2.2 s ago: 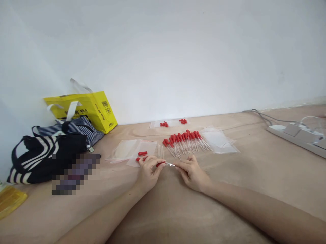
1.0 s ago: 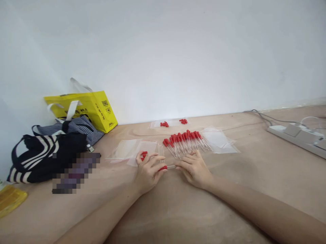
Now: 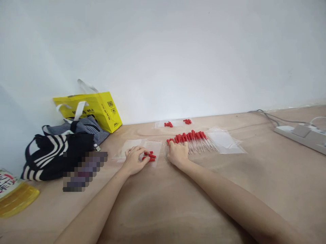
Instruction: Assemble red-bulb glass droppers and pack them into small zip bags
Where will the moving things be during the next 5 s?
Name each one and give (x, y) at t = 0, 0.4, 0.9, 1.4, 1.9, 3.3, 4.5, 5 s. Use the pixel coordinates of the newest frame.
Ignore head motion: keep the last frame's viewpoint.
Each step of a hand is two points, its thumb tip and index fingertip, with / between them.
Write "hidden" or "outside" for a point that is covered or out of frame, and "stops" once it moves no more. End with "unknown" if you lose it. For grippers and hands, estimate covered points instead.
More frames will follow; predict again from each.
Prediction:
red rubber bulb: (146, 155) (146, 158) (144, 158) (153, 155) (172, 164) (174, 167) hidden hidden
glass dropper tube: hidden hidden (165, 153) (185, 157) (181, 164) (179, 167) hidden hidden
left hand: (148, 157)/(149, 155) (150, 160)/(150, 160) (150, 161)/(149, 158) (156, 155)/(158, 155) (173, 165)/(175, 165) (176, 167)/(176, 170) (149, 156)/(149, 157) (156, 157)/(157, 158)
right hand: (172, 150)/(171, 148) (169, 150)/(171, 151) (168, 150)/(170, 153) (190, 160)/(188, 162) (188, 167)/(185, 168) (182, 168)/(180, 170) (167, 150)/(170, 150) (173, 148)/(173, 147)

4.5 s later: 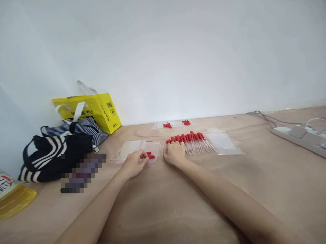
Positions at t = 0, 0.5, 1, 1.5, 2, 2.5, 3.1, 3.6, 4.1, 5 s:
red rubber bulb: (145, 155) (152, 157) (171, 164) (170, 165) (171, 169) (172, 170) (175, 138) hidden hidden hidden
glass dropper tube: hidden (169, 149) (183, 163) (177, 166) (178, 169) (177, 169) hidden hidden hidden hidden
red rubber bulb: (149, 153) (149, 153) (149, 153) (149, 153) (149, 153) (149, 153) (149, 153) (147, 153) (147, 151) (171, 161)
glass dropper tube: hidden hidden hidden hidden hidden hidden hidden (159, 156) (163, 153) (178, 162)
left hand: (148, 158)/(148, 158) (155, 159)/(156, 159) (171, 166)/(173, 167) (171, 165)/(172, 168) (173, 170)/(173, 174) (173, 169)/(175, 172) (145, 153)/(149, 153) (145, 154)/(148, 152) (147, 153)/(149, 152) (169, 164)/(172, 163)
right hand: (166, 151)/(169, 151) (172, 149)/(172, 148) (191, 166)/(184, 166) (186, 169)/(179, 169) (191, 173)/(178, 171) (184, 171)/(178, 172) (179, 143)/(178, 142) (161, 151)/(164, 151) (164, 149)/(167, 150) (185, 168)/(182, 170)

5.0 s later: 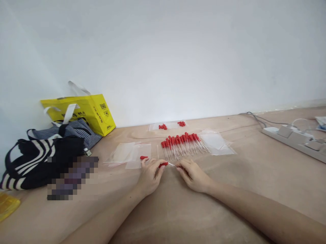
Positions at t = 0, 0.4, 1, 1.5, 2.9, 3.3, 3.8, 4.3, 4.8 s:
red rubber bulb: (164, 164) (163, 168) (165, 171) (164, 147) hidden hidden hidden hidden hidden
glass dropper tube: (172, 165) (171, 168) (172, 170) (168, 156) hidden hidden hidden hidden hidden
red rubber bulb: (144, 158) (144, 158) (144, 158) (144, 158) (156, 163) (161, 164) (159, 166) (161, 171) (161, 168)
glass dropper tube: hidden hidden hidden hidden (172, 159) (170, 162) (169, 166) stops
left hand: (163, 167)/(167, 165) (165, 168)/(166, 170) (168, 172)/(169, 173) (143, 156)/(145, 154) (158, 165)/(160, 163) (161, 167)/(164, 164) (162, 167)/(164, 168) (165, 171)/(165, 174) (165, 168)/(165, 170)
right hand: (179, 170)/(177, 172) (179, 171)/(174, 173) (177, 171)/(172, 174) (169, 155)/(168, 152) (177, 162)/(172, 162) (176, 165)/(171, 166) (176, 168)/(171, 170) (179, 169)/(173, 172) (173, 169)/(171, 170)

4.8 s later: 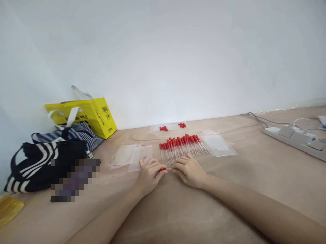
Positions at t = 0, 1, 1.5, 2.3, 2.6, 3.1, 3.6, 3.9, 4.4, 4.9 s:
red rubber bulb: (162, 169) (157, 147) (157, 147) (157, 147) (157, 147) (157, 147) (157, 147) (152, 151) (149, 172) (177, 174)
glass dropper tube: (171, 169) (159, 155) (159, 157) (159, 157) (159, 157) (159, 157) (159, 157) (157, 158) (161, 174) hidden
small clear zip bag: (141, 157) (142, 156) (148, 167) (172, 180) (184, 177) (185, 174) (186, 174) (183, 173) stops
left hand: (167, 170)/(167, 171) (145, 166)/(148, 162) (158, 176)/(160, 176) (158, 174)/(151, 177) (179, 171)/(171, 176) (173, 167)/(172, 173) (153, 149)/(159, 146) (151, 150)/(153, 152) (148, 173)/(149, 175) (169, 177)/(172, 175)
right hand: (174, 171)/(173, 171) (161, 152)/(161, 152) (171, 169)/(173, 173) (180, 172)/(180, 169) (181, 198)/(173, 164) (178, 193)/(172, 165) (182, 196)/(174, 164) (176, 197)/(171, 164) (171, 194)/(169, 163) (169, 194)/(167, 165)

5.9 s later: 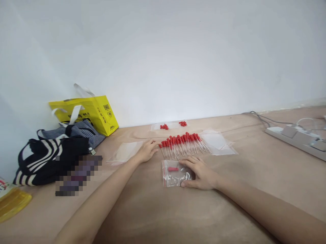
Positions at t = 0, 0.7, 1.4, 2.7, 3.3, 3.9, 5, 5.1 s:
red-bulb glass dropper: (162, 149) (156, 152) (154, 173) hidden hidden hidden hidden hidden
red-bulb glass dropper: hidden hidden (164, 148) (166, 145) (146, 165) (165, 167) (174, 166) (174, 166)
left hand: (157, 150)/(161, 146) (153, 149)/(154, 150) (152, 174)/(153, 176) (170, 137)/(167, 140) (139, 159)/(139, 159) (162, 168)/(160, 163) (166, 167)/(165, 166) (166, 168)/(166, 166)
right hand: (183, 188)/(178, 164) (182, 189)/(173, 170) (182, 189)/(173, 170) (183, 194)/(172, 172) (184, 193)/(172, 173) (183, 193)/(172, 173) (187, 189)/(179, 159) (187, 189)/(179, 160)

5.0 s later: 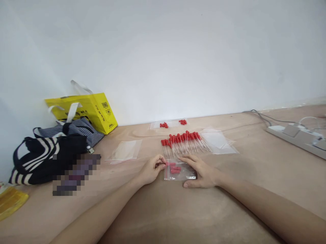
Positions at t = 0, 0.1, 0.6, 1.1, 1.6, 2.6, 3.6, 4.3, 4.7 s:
small clear zip bag: (180, 170) (180, 170) (172, 170) (172, 171) stops
red-bulb glass dropper: (174, 165) (174, 165) (165, 167) (167, 166) (168, 164) (172, 166) stops
red-bulb glass dropper: (164, 146) (164, 146) (164, 146) (164, 146) (164, 146) (165, 145) (135, 163) (159, 176) (166, 180)
left hand: (166, 166)/(165, 165) (165, 167)/(165, 165) (155, 167)/(156, 167) (157, 167)/(157, 165) (162, 178)/(165, 178) (167, 146)/(167, 141) (130, 154)/(129, 153) (155, 178)/(154, 174) (159, 181)/(160, 181)
right hand: (187, 189)/(179, 158) (187, 189)/(178, 159) (185, 190)/(177, 162) (185, 178)/(174, 173) (185, 181)/(183, 171) (185, 181)/(179, 170) stops

